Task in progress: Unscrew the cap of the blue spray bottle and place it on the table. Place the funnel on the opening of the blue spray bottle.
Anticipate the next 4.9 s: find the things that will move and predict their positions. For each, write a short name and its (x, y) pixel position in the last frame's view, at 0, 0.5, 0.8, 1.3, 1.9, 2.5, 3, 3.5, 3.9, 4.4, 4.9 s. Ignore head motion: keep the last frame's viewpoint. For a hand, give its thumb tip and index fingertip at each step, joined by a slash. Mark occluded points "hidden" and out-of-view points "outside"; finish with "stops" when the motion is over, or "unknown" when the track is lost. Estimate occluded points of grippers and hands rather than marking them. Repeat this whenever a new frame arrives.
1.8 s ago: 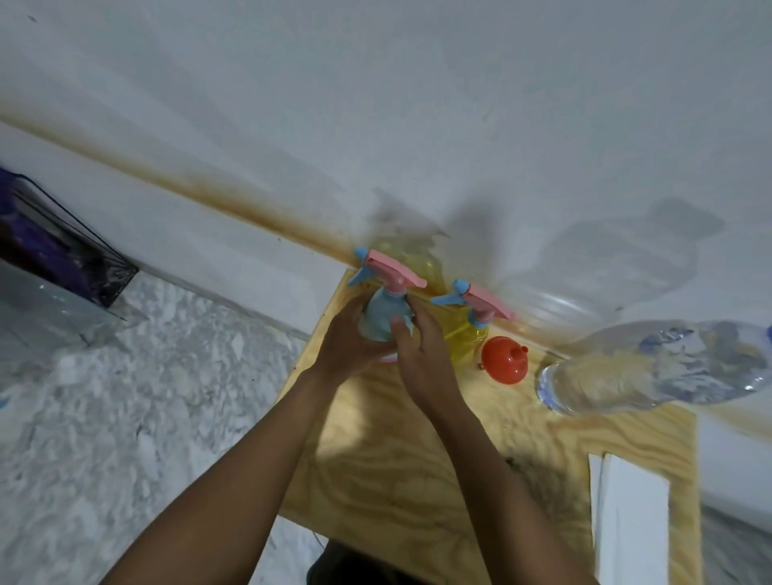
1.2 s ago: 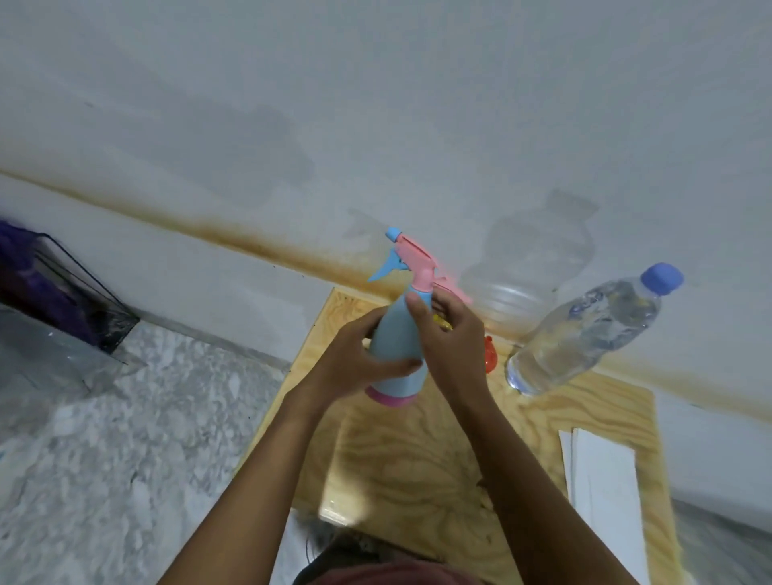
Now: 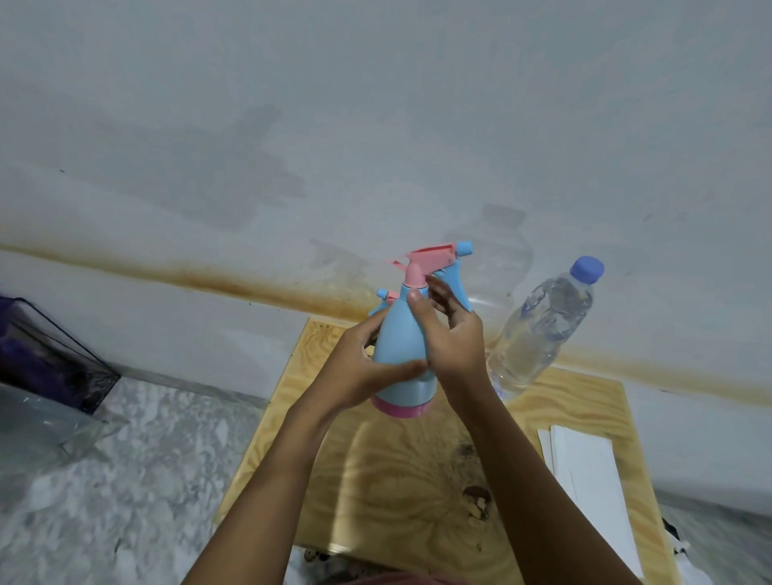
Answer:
light blue spray bottle body: (404, 356) (402, 355) (402, 361) (413, 387) (430, 425) (434, 433) (434, 434) (435, 432) (433, 431) (430, 427) (430, 439)
pink and blue spray head with tube: (432, 261) (420, 260) (420, 270) (448, 295) (505, 389) (470, 421) stops
red plastic funnel: (452, 364) (452, 364) (452, 364) (452, 364) (452, 364) (452, 364) (452, 364) (448, 363) (443, 364) (450, 365) (453, 388)
left hand: (426, 360)/(415, 309) (427, 360)/(412, 310) (425, 371)/(412, 317) (438, 400)/(409, 348) (454, 450)/(421, 399) (449, 442)/(426, 411) (449, 445)/(426, 413) (451, 445)/(428, 414) (450, 445)/(428, 415) (451, 438)/(418, 401) (430, 394)/(435, 371)
right hand: (413, 291)/(416, 279) (428, 285)/(419, 276) (414, 298)/(417, 293) (440, 314)/(437, 298) (505, 400)/(508, 390) (479, 429)/(486, 435) (479, 429)/(489, 430) (447, 366)/(457, 352) (456, 353)/(455, 347) (470, 351)/(472, 344) (469, 351)/(459, 358)

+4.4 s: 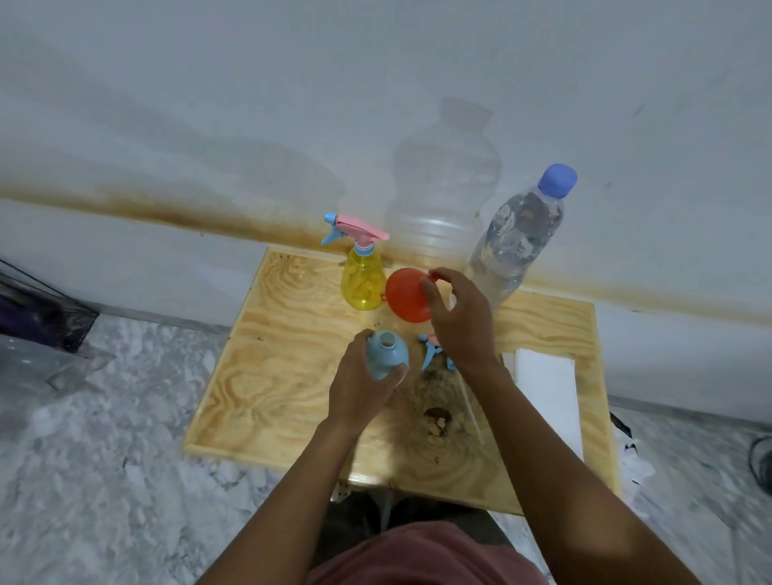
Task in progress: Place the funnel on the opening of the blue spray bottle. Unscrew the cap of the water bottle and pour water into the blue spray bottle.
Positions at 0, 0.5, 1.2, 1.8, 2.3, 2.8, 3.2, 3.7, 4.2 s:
red plastic funnel: (409, 294) (404, 321) (390, 333) (389, 329) stops
large clear water bottle: (514, 244) (514, 244) (514, 244) (514, 244) (514, 244) (508, 259) stops
blue water bottle cap: (557, 181) (557, 181) (557, 181) (557, 181) (557, 181) (563, 176) (566, 175) (570, 173) (577, 171)
left hand: (409, 367)/(377, 332) (377, 327)/(382, 303) (367, 319)/(365, 350) (368, 317)/(368, 309) (439, 265)/(426, 230) (562, 212)/(553, 184) (562, 215)/(551, 189) (560, 216)/(557, 189) (558, 218)/(546, 187)
right hand: (427, 280)/(431, 271) (420, 280)/(410, 288) (413, 315)/(403, 313) (416, 311)/(408, 313) (529, 260)/(523, 250) (544, 171)/(559, 171) (544, 178)/(549, 178) (541, 178)/(565, 177) (541, 181)/(556, 169)

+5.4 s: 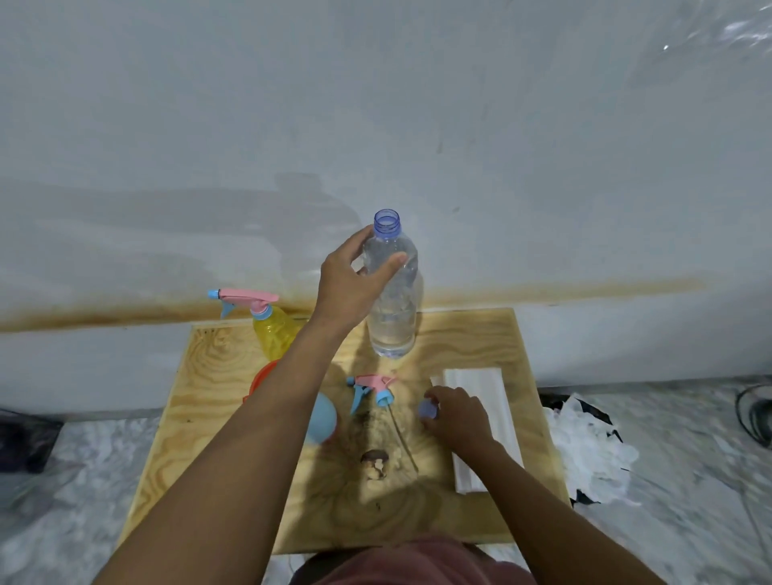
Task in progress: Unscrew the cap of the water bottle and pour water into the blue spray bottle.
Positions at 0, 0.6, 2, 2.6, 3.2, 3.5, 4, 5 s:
red plastic funnel: (265, 379) (265, 379) (265, 379) (265, 379) (265, 379) (265, 379) (281, 391) (275, 394)
large clear water bottle: (391, 289) (391, 287) (390, 287) (398, 280) (416, 319) (417, 375) (397, 439) (405, 470)
blue water bottle cap: (428, 409) (431, 444) (436, 463) stops
left hand: (400, 256)/(382, 230) (402, 255)/(381, 226) (400, 266)/(383, 227) (401, 237)/(386, 199) (347, 271)/(327, 227) (303, 380)/(259, 327) (296, 421)/(256, 364) (297, 412)/(262, 369)
right hand: (424, 414)/(424, 394) (423, 451)/(426, 434) (367, 291)/(405, 246) (377, 266)/(410, 220) (393, 292)/(407, 217) (378, 350)/(376, 278) (338, 417)/(339, 337) (337, 443)/(329, 378)

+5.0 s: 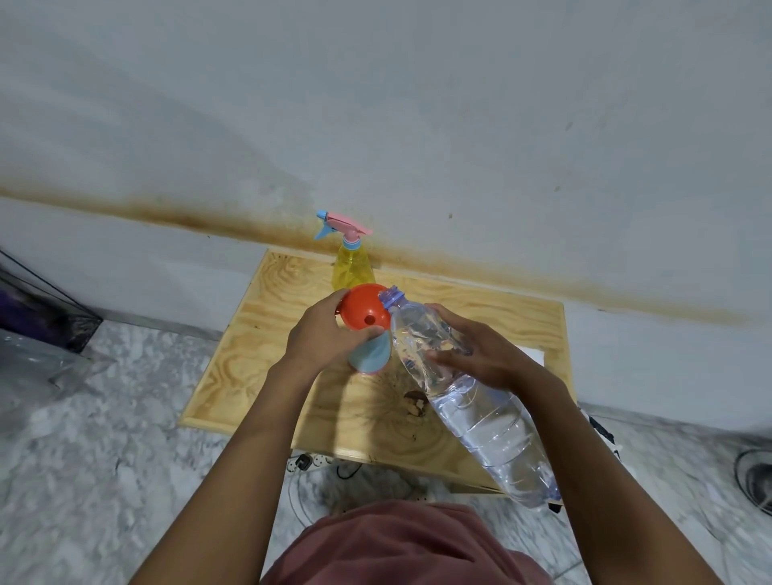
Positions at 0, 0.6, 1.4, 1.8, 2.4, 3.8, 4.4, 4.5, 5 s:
large clear water bottle: (468, 398) (469, 399) (474, 400) (474, 401) (473, 401) (492, 280) (479, 292) stops
right hand: (425, 355)/(422, 303) (428, 355)/(423, 304) (432, 352)/(426, 305) (431, 353)/(425, 306) (426, 355)/(423, 307) (479, 264)/(529, 225) (470, 278)/(516, 251) (472, 282)/(516, 254) (467, 308)/(497, 297)

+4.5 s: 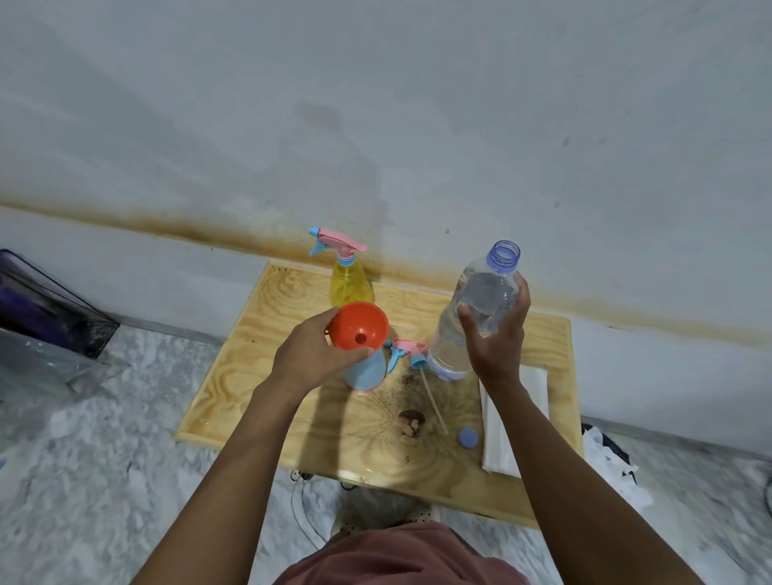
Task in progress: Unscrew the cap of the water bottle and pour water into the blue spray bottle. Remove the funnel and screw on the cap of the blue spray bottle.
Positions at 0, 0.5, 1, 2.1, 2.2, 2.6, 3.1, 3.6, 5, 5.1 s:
light blue spray bottle body: (364, 368) (364, 368) (363, 367) (364, 362) (364, 362) (364, 362) (365, 361) (366, 361) (354, 364) (350, 361)
pink and blue spray head with tube: (409, 350) (409, 350) (409, 350) (409, 350) (409, 350) (409, 350) (402, 349) (398, 350) (411, 250) (395, 254)
red plastic funnel: (358, 328) (359, 326) (360, 328) (402, 383) (404, 388) (401, 404) stops
left hand: (372, 348)/(345, 304) (372, 347)/(334, 296) (374, 363)/(358, 336) (369, 352)/(359, 333) (369, 353)/(360, 332) (369, 352)/(359, 332) (370, 354)/(358, 331) (371, 355)/(358, 331) (369, 385)/(352, 340) (366, 383)/(349, 336)
right hand: (462, 304)/(511, 274) (455, 331)/(487, 321) (386, 317)/(389, 321) (411, 412)/(418, 409) (411, 420)/(417, 420) (413, 436)/(416, 423) (401, 361)/(407, 353) (402, 357)/(401, 353) (400, 274)/(396, 258) (385, 278)/(382, 259)

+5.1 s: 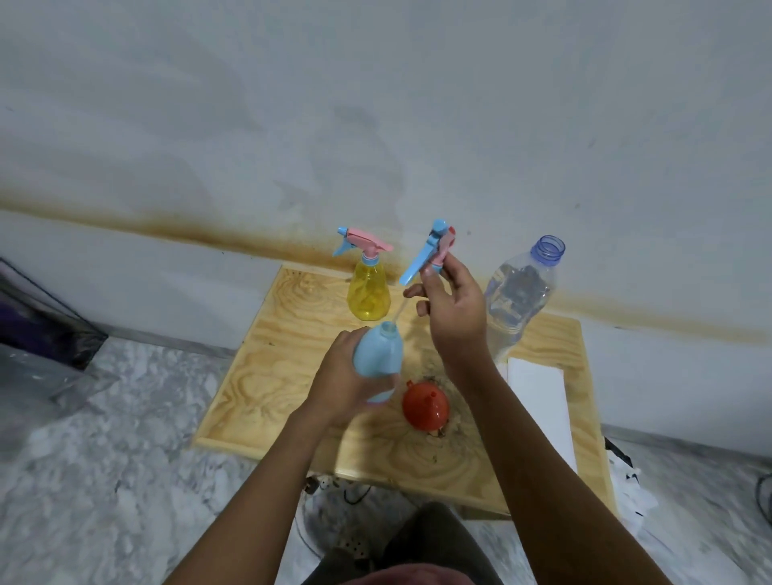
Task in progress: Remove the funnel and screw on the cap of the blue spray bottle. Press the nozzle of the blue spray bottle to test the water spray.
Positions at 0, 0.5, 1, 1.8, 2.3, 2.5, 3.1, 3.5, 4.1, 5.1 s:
light blue spray bottle body: (379, 359) (364, 353) (361, 357) (354, 343) (356, 331) (360, 338) (343, 332) (356, 342) (409, 362) (381, 366)
pink and blue spray head with tube: (438, 247) (379, 272) (366, 278) (355, 236) (378, 228) (363, 240) (346, 240) (368, 253) (380, 277) (330, 306)
left hand: (403, 378)/(381, 332) (390, 364)/(369, 329) (390, 365)/(365, 321) (378, 347)/(356, 301) (383, 335)/(366, 290) (388, 340)/(374, 293) (374, 338)/(352, 287) (383, 349)/(368, 294) (344, 371)/(315, 339) (322, 382)/(277, 358)
right hand: (429, 270)/(425, 253) (378, 299)/(376, 277) (364, 304)/(369, 288) (361, 290)/(358, 278) (365, 268)/(364, 253) (350, 274)/(366, 253) (342, 273)/(350, 253) (356, 285)/(370, 278) (357, 279)/(352, 293) (310, 301)/(323, 327)

